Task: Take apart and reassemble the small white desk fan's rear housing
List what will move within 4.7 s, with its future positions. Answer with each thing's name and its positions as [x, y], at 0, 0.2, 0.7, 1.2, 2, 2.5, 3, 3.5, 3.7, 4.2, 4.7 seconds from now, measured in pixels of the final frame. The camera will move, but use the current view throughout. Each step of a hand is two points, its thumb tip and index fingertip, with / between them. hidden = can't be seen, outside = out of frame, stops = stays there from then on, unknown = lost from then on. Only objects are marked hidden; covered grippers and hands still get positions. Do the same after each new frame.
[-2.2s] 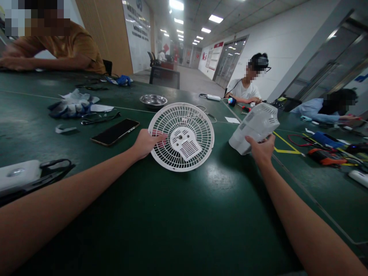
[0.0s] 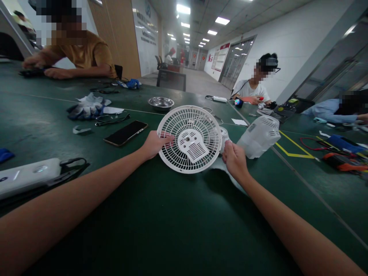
white fan grille with motor: [189, 140] [189, 139] [193, 140] [192, 151] [185, 158] stops
left hand: [175, 138]/[174, 136] [175, 138]/[174, 137] [176, 135]/[174, 137] [161, 120]/[174, 140] [173, 136]/[176, 141] stops
right hand: [226, 140]/[226, 153] [210, 148]/[213, 147] [209, 148]/[201, 150] [210, 156]/[222, 141] [223, 146]/[227, 141] [227, 149]/[226, 144] [228, 147]/[227, 143] [229, 147]/[229, 143] [229, 147]/[229, 143] [229, 147]/[229, 143] [232, 146]/[232, 142]

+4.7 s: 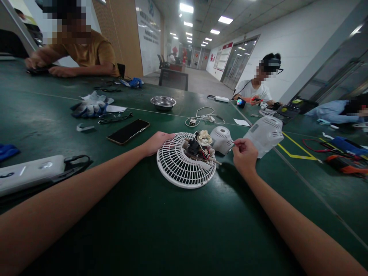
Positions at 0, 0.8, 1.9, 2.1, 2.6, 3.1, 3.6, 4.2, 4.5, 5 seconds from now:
white fan grille with motor: [187, 158] [187, 159] [186, 163] [186, 166] [184, 173] [185, 174] [185, 174] [184, 173] [188, 167] [193, 168]
white vented motor cover: [221, 140] [221, 140] [201, 144] [202, 146] [202, 149] stops
left hand: [176, 136]/[176, 142] [177, 136]/[178, 141] [192, 146]/[196, 135] [195, 158]/[196, 140] [192, 163]/[195, 148] [193, 162]/[195, 149] [193, 163]/[195, 148] [191, 164]/[195, 148] [191, 156]/[197, 137] [194, 170]/[202, 127]
right hand: [235, 147]/[234, 143] [236, 147]/[235, 141] [205, 159]/[214, 135] [207, 161]/[215, 137] [207, 164]/[212, 134] [206, 163]/[211, 131] [204, 165]/[211, 132] [202, 165]/[212, 132] [201, 165]/[213, 132] [205, 170]/[212, 135]

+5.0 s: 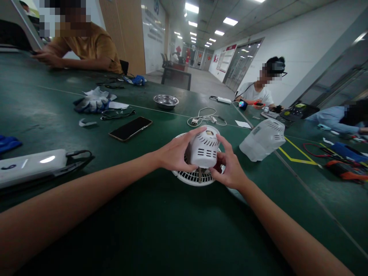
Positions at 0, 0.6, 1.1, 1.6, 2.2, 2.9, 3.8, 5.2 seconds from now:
white fan grille with motor: [195, 166] [196, 167] [195, 167] [196, 164] [197, 162] [195, 150] [199, 145] [192, 138]
white vented motor cover: [204, 149] [203, 151] [203, 150] [199, 146] [207, 144] [216, 137] [237, 140] [235, 145]
stack of white motor covers: [262, 140] [262, 140] [262, 140] [262, 140] [262, 140] [262, 140] [262, 140] [253, 129]
left hand: [196, 168]/[205, 126] [189, 173]/[204, 132] [191, 172]/[201, 133] [185, 170]/[195, 129] [198, 167]/[198, 128] [178, 129]/[179, 127] [185, 136]/[181, 136] [178, 133]/[176, 133]
right hand: [207, 169]/[215, 135] [205, 171]/[211, 137] [206, 171]/[209, 138] [226, 152]/[228, 139] [202, 165]/[211, 140] [211, 155]/[230, 131] [230, 147]/[241, 132] [241, 140]/[260, 134]

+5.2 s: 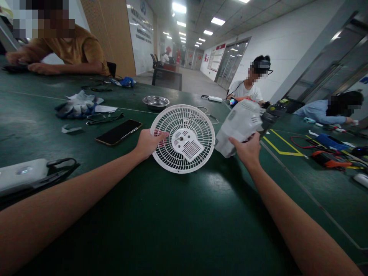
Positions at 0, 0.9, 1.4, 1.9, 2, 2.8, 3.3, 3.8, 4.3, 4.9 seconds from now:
white fan grille with motor: [183, 139] [183, 139] [183, 140] [183, 139] [183, 139] [183, 140] [185, 140] [188, 150] [179, 160] [180, 159]
white vented motor cover: hidden [266, 122] [266, 123] [269, 123] [269, 122] [219, 140] [217, 138] [217, 138] [217, 138] [214, 136]
stack of white motor covers: [240, 126] [254, 133] [253, 134] [252, 137] stops
left hand: [168, 135]/[166, 135] [168, 135]/[166, 134] [168, 135]/[166, 134] [168, 135]/[166, 134] [168, 135]/[166, 134] [168, 134]/[166, 134] [168, 131]/[165, 133] [157, 121]/[170, 136] [171, 139]/[175, 141] [171, 138]/[174, 141]
right hand: [231, 137]/[248, 131] [256, 134]/[273, 128] [259, 134]/[274, 125] [261, 134]/[278, 129] [261, 134]/[278, 128] [214, 150]/[225, 143] [210, 145]/[197, 148] [207, 154]/[213, 143] [209, 151]/[216, 136] [225, 136]/[218, 138]

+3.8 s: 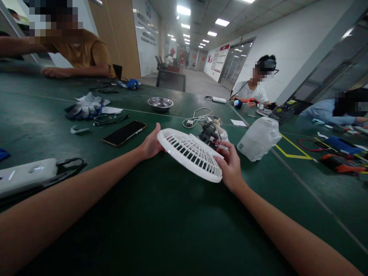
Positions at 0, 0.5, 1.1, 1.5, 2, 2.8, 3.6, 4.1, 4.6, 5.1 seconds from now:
white fan grille with motor: [193, 152] [183, 161] [184, 161] [181, 163] [181, 164] [180, 173] [187, 167] [193, 169] stops
white vented motor cover: [222, 138] [222, 138] [219, 138] [194, 146] [197, 146] [196, 151] [200, 151] stops
left hand: [162, 122]/[174, 137] [176, 140]/[179, 142] [176, 139]/[179, 142] [175, 139]/[178, 141] [184, 147]/[189, 139] [189, 165]/[193, 146] [191, 160]/[195, 134] [197, 174]/[199, 131] [196, 174]/[199, 134] [190, 177]/[198, 133]
right hand: [212, 156]/[218, 145] [213, 153]/[221, 138] [230, 138]/[222, 140] [201, 162]/[211, 136] [203, 159]/[209, 133] [200, 167]/[207, 134] [201, 168]/[212, 134] [205, 173]/[208, 136] [206, 172]/[207, 138] [205, 174]/[205, 139]

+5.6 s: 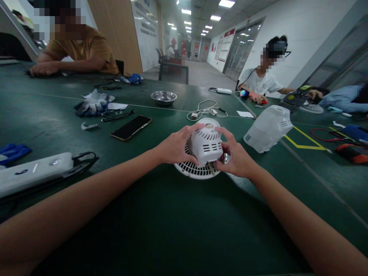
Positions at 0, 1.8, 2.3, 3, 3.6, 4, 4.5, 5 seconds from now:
white fan grille with motor: [198, 160] [203, 139] [192, 132] stops
white vented motor cover: [206, 144] [243, 126] [236, 138] [236, 138] [236, 138] hidden hidden hidden
white vented motor cover: hidden hidden hidden hidden hidden [284, 113] [287, 112] [251, 112]
stack of white motor covers: [268, 129] [268, 129] [274, 126] [268, 124] [251, 117] [271, 125] [270, 127] [275, 127]
left hand: [198, 163]/[202, 125] [185, 135]/[181, 136] [179, 133]/[175, 132] stops

